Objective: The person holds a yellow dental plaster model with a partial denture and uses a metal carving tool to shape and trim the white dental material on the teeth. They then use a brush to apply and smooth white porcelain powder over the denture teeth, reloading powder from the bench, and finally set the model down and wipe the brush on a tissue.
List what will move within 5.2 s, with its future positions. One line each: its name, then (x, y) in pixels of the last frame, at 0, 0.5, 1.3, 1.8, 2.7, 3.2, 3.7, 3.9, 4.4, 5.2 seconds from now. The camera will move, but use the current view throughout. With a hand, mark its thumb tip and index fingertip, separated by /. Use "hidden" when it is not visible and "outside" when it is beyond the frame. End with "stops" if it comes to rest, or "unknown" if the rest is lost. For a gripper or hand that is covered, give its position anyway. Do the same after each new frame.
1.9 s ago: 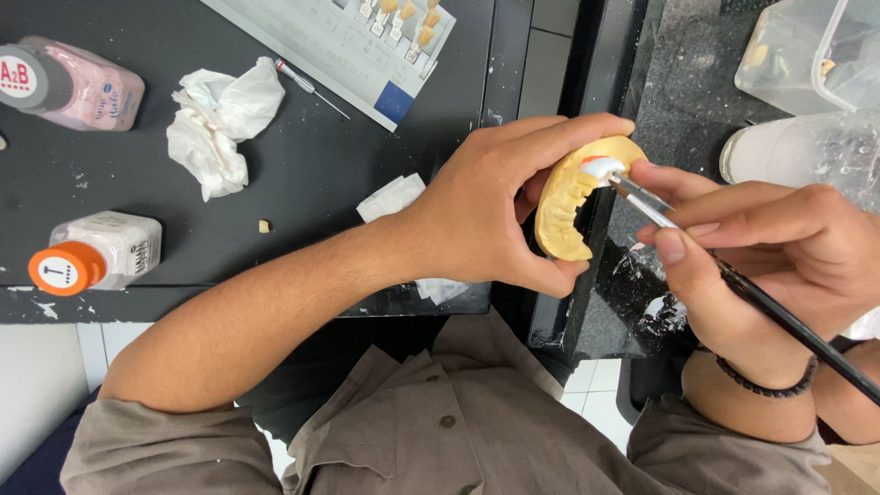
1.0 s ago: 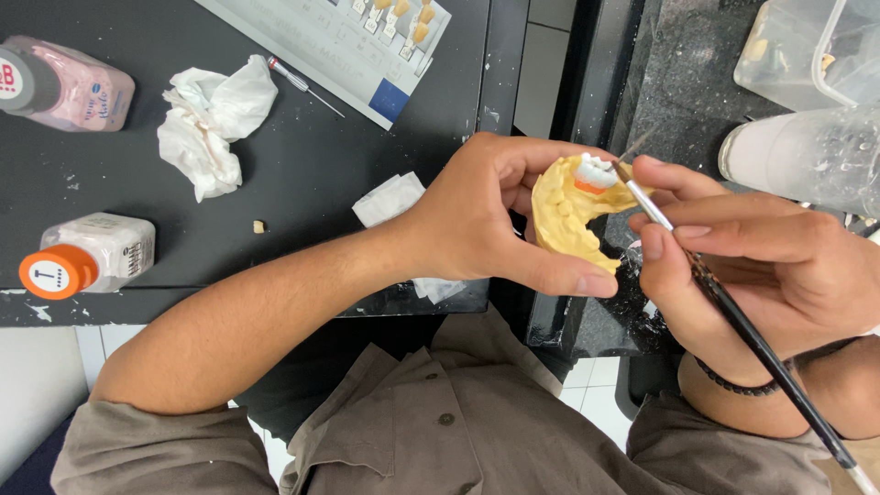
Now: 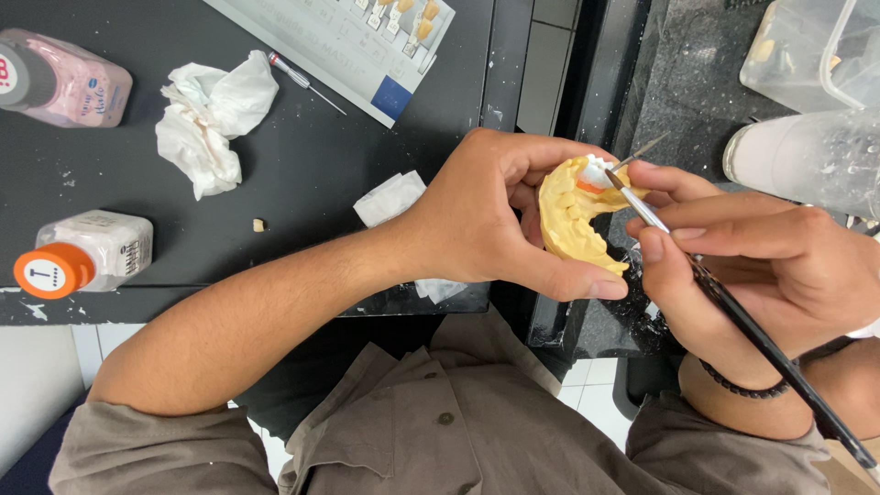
black-handled brush: (729, 305) (791, 279) (753, 293) (752, 292) (750, 291) (752, 288) (761, 284) (756, 285) (758, 293) (752, 300)
left hand: (598, 290)/(622, 179) (578, 266)/(607, 217) (609, 292)/(629, 123) (607, 290)/(623, 123) (608, 288)/(627, 121) (608, 289)/(628, 122) (590, 291)/(619, 159) (590, 284)/(623, 171) (599, 298)/(617, 155) (606, 304)/(622, 130)
right hand: (659, 235)/(700, 222) (739, 216)/(767, 222) (705, 230)/(740, 245) (699, 227)/(735, 243) (697, 222)/(734, 238) (697, 221)/(732, 241) (693, 224)/(728, 239) (701, 224)/(741, 226) (707, 222)/(745, 222) (705, 236)/(739, 246)

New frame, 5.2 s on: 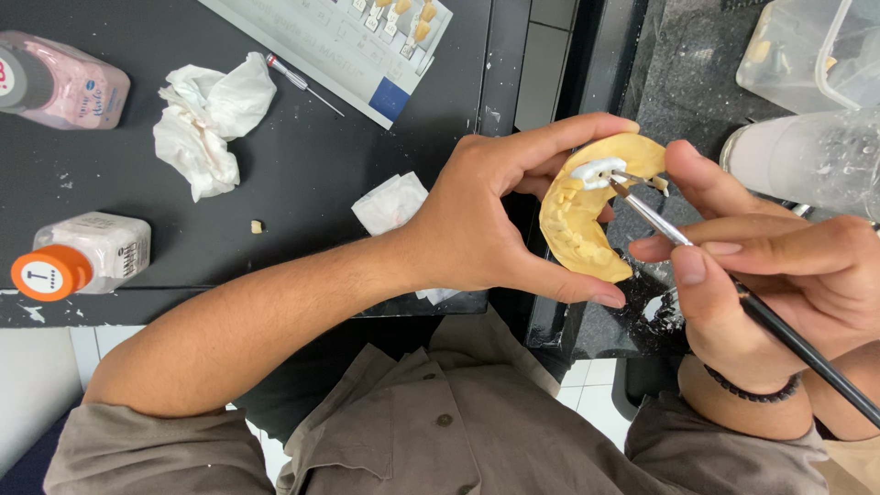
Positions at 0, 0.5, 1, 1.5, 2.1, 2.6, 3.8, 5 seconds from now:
yellow dental plaster model: (582, 197) (583, 194) (592, 187) (592, 186) (591, 186) (578, 203) (575, 222) (569, 244)
black-handled brush: (749, 300) (752, 298) (749, 317) (746, 321) (747, 319) (750, 299) (747, 278) (759, 283)
left hand: (604, 304)/(618, 131) (607, 296)/(629, 123) (602, 269)/(624, 131) (602, 265)/(618, 134) (606, 265)/(628, 129) (589, 297)/(616, 167) (603, 316)/(613, 186) (587, 336)/(601, 214)
right hand: (702, 236)/(736, 245) (705, 244)/(743, 253) (701, 254)/(739, 262) (699, 260)/(742, 259) (702, 257)/(740, 251) (704, 245)/(742, 250) (707, 226)/(728, 245) (727, 242)/(755, 260)

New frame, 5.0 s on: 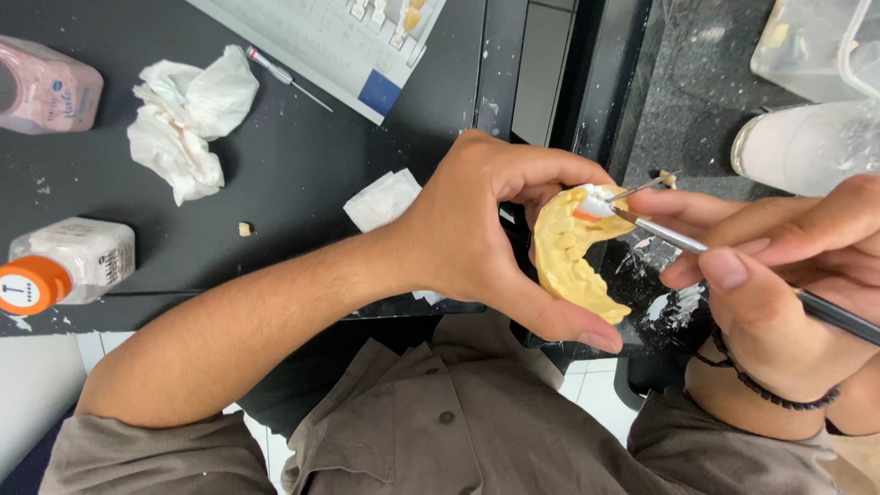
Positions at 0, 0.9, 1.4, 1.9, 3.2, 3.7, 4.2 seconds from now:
yellow dental plaster model: (571, 243) (571, 242) (571, 241) (573, 240) hidden outside outside
black-handled brush: (770, 283) (772, 273) (769, 275) (774, 279) (475, 328) (728, 236) outside
left hand: (589, 340)/(604, 212) (593, 347)/(605, 216) (594, 344)/(605, 217) (595, 343)/(607, 216) outside/(496, 3) outside outside/(492, 3)
right hand: (737, 240)/(766, 259) (737, 232)/(762, 245) (736, 231)/(762, 250) (740, 239)/(763, 244) (451, 291)/(450, 286) outside outside

